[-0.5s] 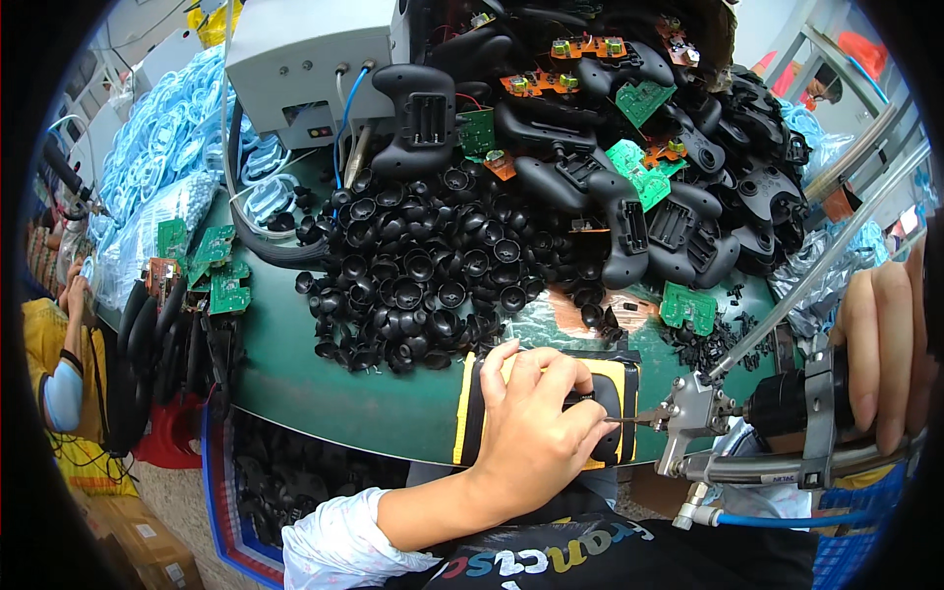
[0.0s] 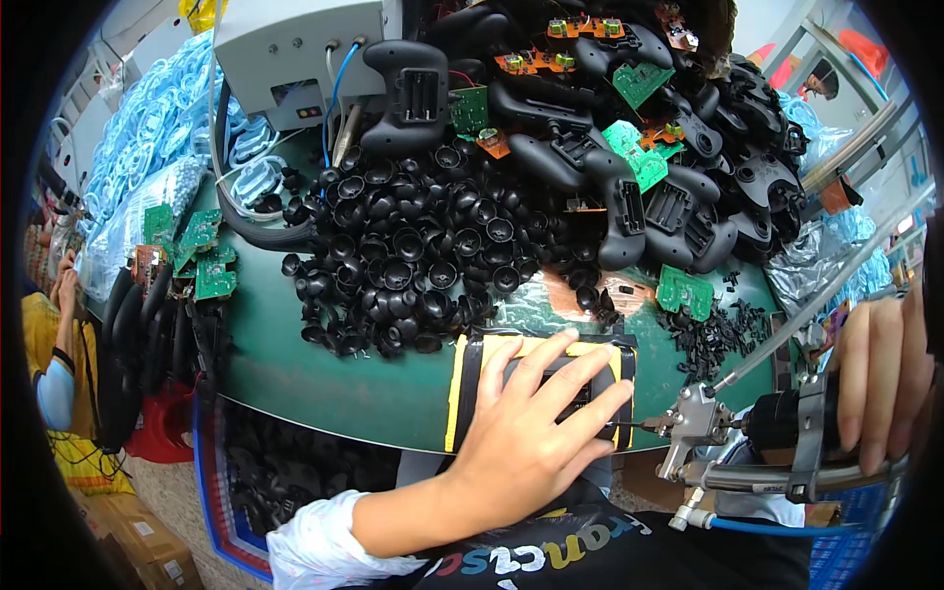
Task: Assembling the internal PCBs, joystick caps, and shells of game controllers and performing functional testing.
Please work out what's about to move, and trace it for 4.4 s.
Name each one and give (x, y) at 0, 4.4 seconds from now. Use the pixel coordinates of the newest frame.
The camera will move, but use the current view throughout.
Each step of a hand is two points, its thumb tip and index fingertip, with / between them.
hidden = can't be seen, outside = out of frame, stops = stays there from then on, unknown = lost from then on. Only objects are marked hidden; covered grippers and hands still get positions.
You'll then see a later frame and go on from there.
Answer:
pneumatic screwdriver with blue hose: (774, 425) (722, 346)
left hand: (598, 447)/(625, 394) (554, 420)/(526, 346)

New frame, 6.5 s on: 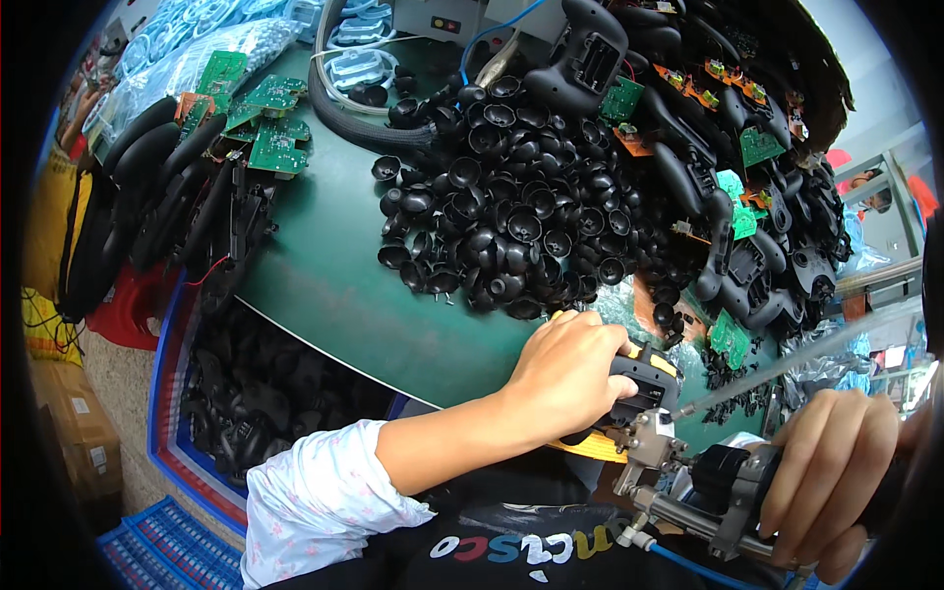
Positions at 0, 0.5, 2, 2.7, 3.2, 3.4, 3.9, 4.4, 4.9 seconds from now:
pneumatic screwdriver with blue hose: (723, 487) hidden (823, 200) stops
assembled black game controller: (631, 386) (638, 399) (384, 509) hidden hidden hidden hidden hidden hidden
black controller back shell: (717, 243) (717, 243) (717, 243) (774, 242) (785, 302) (767, 331) (647, 434) (666, 472) (639, 435)
orange and green joystick circuit board: hidden hidden hidden (740, 236) (703, 332) (687, 387) (660, 374) (663, 429) (602, 400)
black controller back shell with wired circuit board: hidden hidden (701, 188) (684, 191) (635, 260) (628, 278) stops
left hand: (626, 388)/(623, 350) (594, 453)/(643, 400) (376, 529)/(386, 428) (613, 402)/(615, 370) (645, 359)/(697, 258) (640, 364)/(717, 335) (675, 323)/(652, 364) (703, 382)/(648, 422) (605, 385)/(590, 401)

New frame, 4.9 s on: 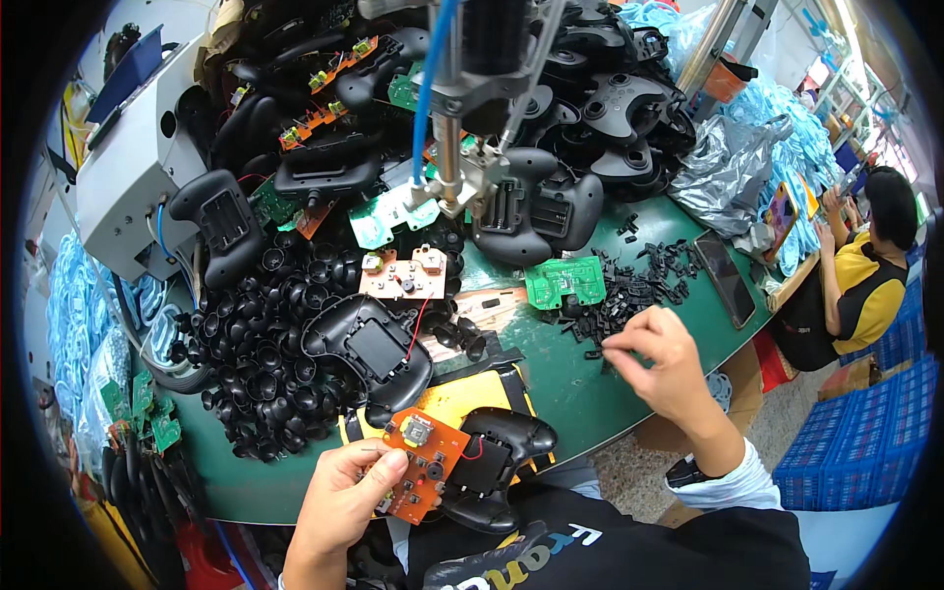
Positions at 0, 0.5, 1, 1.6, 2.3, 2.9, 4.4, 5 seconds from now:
black controller back shell: (494, 460) (505, 462) (486, 497) (490, 492) (484, 498) hidden (439, 469) (462, 470)
orange and green joystick circuit board: (417, 463) (448, 449) (459, 444) (480, 443) (477, 436) (487, 444) (460, 428) (474, 415)
black controller back shell with wired circuit board: (372, 345) (372, 345) (372, 345) (372, 345) (372, 345) (372, 345) (354, 331) (375, 354)
small black plastic switch piece: (606, 355) (537, 431) (500, 464) (507, 457) (500, 461) hidden hidden hidden
left hand: (400, 456)/(414, 466) (441, 454)/(449, 439) (462, 466)/(466, 436) (486, 475)/(471, 448) (487, 471)/(472, 447) (491, 473)/(486, 454) (392, 446)/(384, 406) (428, 475)/(415, 470)
right hand: (610, 354)/(612, 345) (555, 430)/(545, 424) (509, 470)/(507, 447) (518, 463)/(521, 449) (517, 468)/(523, 443) (507, 466)/(464, 402) (482, 391)/(465, 366) (511, 413)/(508, 379)

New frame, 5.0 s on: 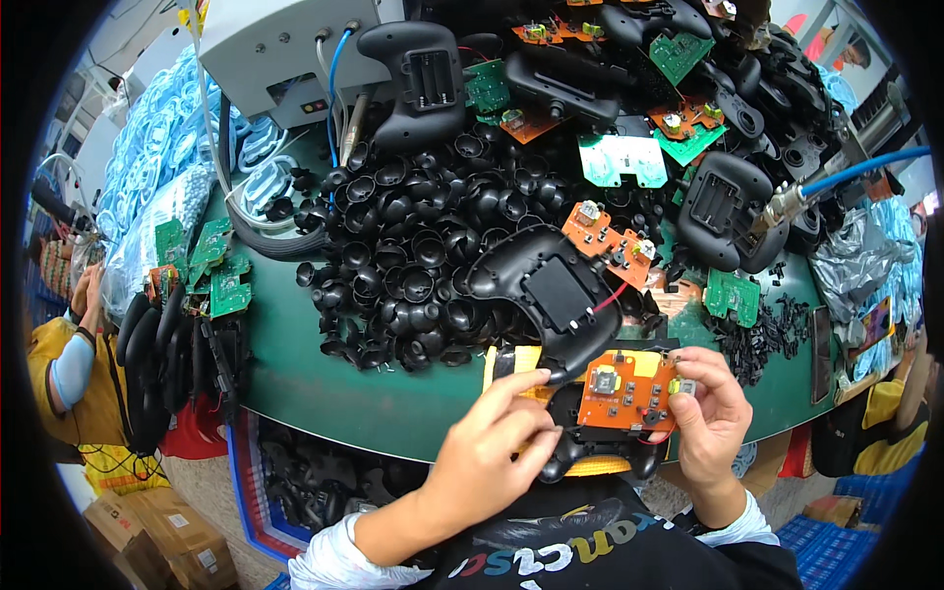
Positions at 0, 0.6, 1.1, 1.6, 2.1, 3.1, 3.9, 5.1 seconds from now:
black controller back shell: (597, 442) (597, 449) (604, 441) (622, 445) (616, 435) stops
orange and green joystick circuit board: (631, 391) (610, 425) (612, 429) (623, 434) (610, 430) stops
black controller back shell with wired circuit board: (553, 291) (557, 304) stops
black trigger button: hidden hidden hidden hidden hidden hidden (644, 310) (617, 466)
left hand: (554, 436)/(547, 428) (574, 496)/(554, 463) (574, 483)/(555, 454) (578, 480)/(608, 398) (565, 499)/(590, 464) (558, 488)/(576, 464) (560, 487)/(573, 457) (522, 534)/(556, 520)
right hand: (669, 401)/(679, 368) (651, 420)/(656, 387) (641, 432)/(658, 404) (643, 443)/(657, 417) (631, 434)/(641, 409) (633, 447)/(625, 426) (661, 331)/(660, 315) (617, 484)/(623, 471)

